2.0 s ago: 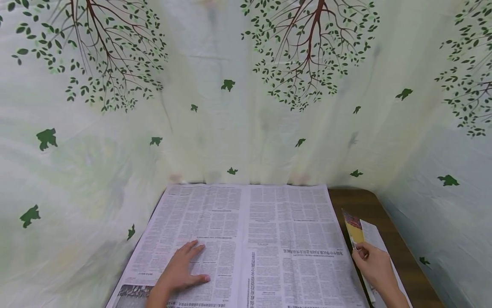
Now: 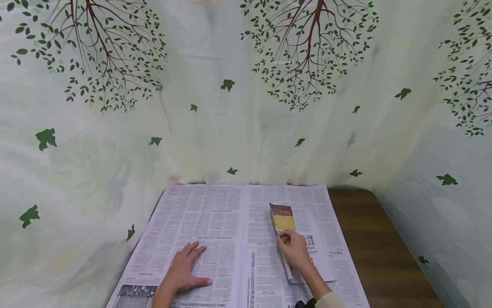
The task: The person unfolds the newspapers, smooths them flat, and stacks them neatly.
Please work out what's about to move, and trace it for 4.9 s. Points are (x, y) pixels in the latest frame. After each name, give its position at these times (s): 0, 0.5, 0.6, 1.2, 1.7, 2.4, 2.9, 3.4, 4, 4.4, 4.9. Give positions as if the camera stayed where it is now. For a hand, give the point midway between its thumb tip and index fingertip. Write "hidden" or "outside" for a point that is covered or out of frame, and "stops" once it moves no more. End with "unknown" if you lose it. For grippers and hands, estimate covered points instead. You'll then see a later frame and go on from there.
newspaper with red masthead and colour pictures: (300, 242) (297, 244) (297, 244) (297, 244) (297, 245) (291, 243) (282, 241) (277, 239) stops
right hand: (271, 238) (266, 243) (269, 244) (310, 249) (318, 256) (312, 257) (302, 256) (297, 257) (294, 258) stops

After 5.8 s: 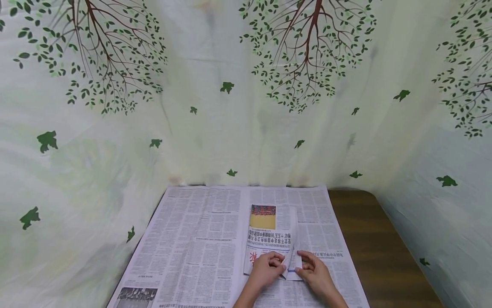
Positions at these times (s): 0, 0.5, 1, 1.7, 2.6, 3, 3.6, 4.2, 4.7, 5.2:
left hand: (279, 263) (274, 258) (277, 260) (269, 255) (248, 250) (239, 251) (225, 251) (216, 254) (211, 257) (209, 259)
right hand: (289, 260) (289, 261) (286, 260) (292, 258) (301, 259) (303, 260) (305, 260) (309, 261) stops

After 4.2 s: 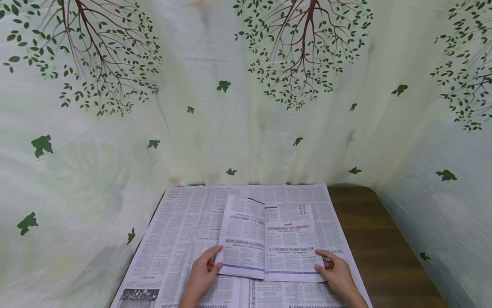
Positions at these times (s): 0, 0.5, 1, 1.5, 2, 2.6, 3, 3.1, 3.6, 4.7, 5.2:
left hand: (216, 254) (211, 257) (209, 259) (211, 262) (213, 260) (214, 263) (214, 265) (214, 267) (212, 259) (207, 255) (201, 250)
right hand: (309, 259) (313, 259) (312, 259) (313, 259) (313, 259) (316, 259) (316, 259) (315, 259) (317, 256) (311, 252) (318, 249)

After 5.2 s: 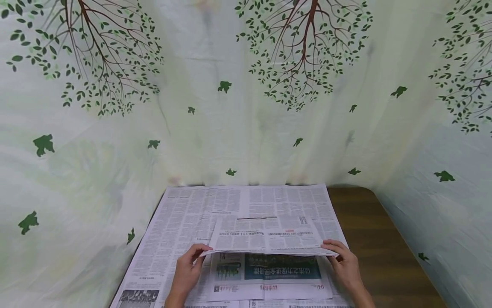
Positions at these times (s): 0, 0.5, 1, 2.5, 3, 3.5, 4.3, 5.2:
left hand: (201, 250) (200, 246) (197, 237) (208, 227) (210, 226) (210, 232) stops
right hand: (318, 249) (314, 246) (315, 244) (310, 239) stops

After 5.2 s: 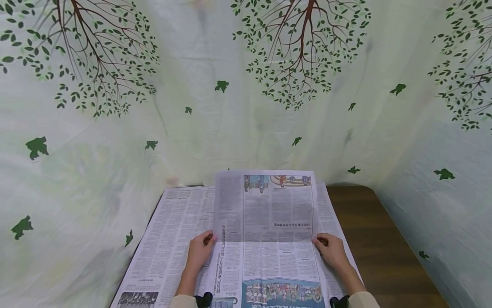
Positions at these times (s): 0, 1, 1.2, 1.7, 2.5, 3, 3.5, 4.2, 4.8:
left hand: (209, 234) (209, 234) (209, 234) (213, 235) (216, 237) (216, 238) (233, 247) (259, 256) (277, 257)
right hand: (307, 238) (306, 236) (306, 237) (306, 234) (308, 247) (308, 267) (307, 271) (308, 265) (309, 257)

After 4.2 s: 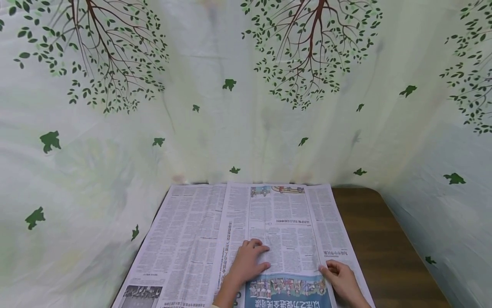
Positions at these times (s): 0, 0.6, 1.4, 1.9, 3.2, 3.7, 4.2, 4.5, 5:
left hand: (263, 255) (281, 257) (308, 258) (310, 256) (307, 256) (304, 258) (306, 259) (305, 257) (302, 256)
right hand: (312, 266) (313, 258) (309, 259) (309, 261) (309, 265) (309, 262) (313, 254) (310, 258) (310, 259)

